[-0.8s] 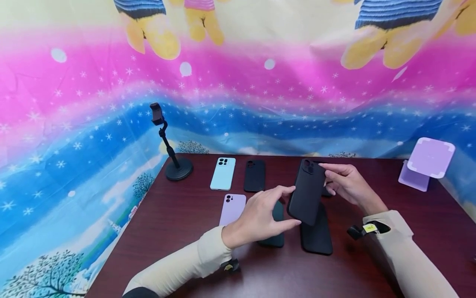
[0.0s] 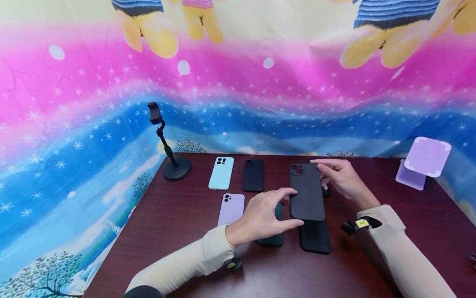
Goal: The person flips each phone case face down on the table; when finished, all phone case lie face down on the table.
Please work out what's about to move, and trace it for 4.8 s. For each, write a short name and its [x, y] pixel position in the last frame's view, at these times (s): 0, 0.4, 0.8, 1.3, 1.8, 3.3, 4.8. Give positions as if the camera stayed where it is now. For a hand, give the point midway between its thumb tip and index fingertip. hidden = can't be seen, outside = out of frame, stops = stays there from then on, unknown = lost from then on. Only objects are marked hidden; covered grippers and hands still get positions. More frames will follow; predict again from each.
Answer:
black phone case with square camera cutout: [306, 191] [303, 189] [296, 182] [290, 174] stops
black phone case with oval camera cutout: [324, 184] [324, 184] [324, 184] [324, 184] [324, 184] [323, 175] [320, 216]
left hand: [303, 209] [298, 206] [293, 192] [287, 182] [287, 188] [315, 194] [301, 244]
right hand: [318, 163] [316, 163] [308, 159] [296, 157] [296, 161] [331, 163] [326, 189]

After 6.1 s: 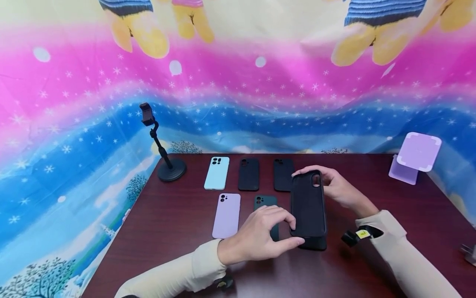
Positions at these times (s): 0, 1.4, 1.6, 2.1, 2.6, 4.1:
black phone case with oval camera cutout: [308, 204] [297, 202] [299, 202] [304, 198] [318, 179] [314, 175]
left hand: [300, 236] [297, 214] [297, 214] [301, 208] [313, 189] [314, 186]
right hand: [306, 179] [311, 177] [314, 176] [318, 170] [329, 154] [318, 161]

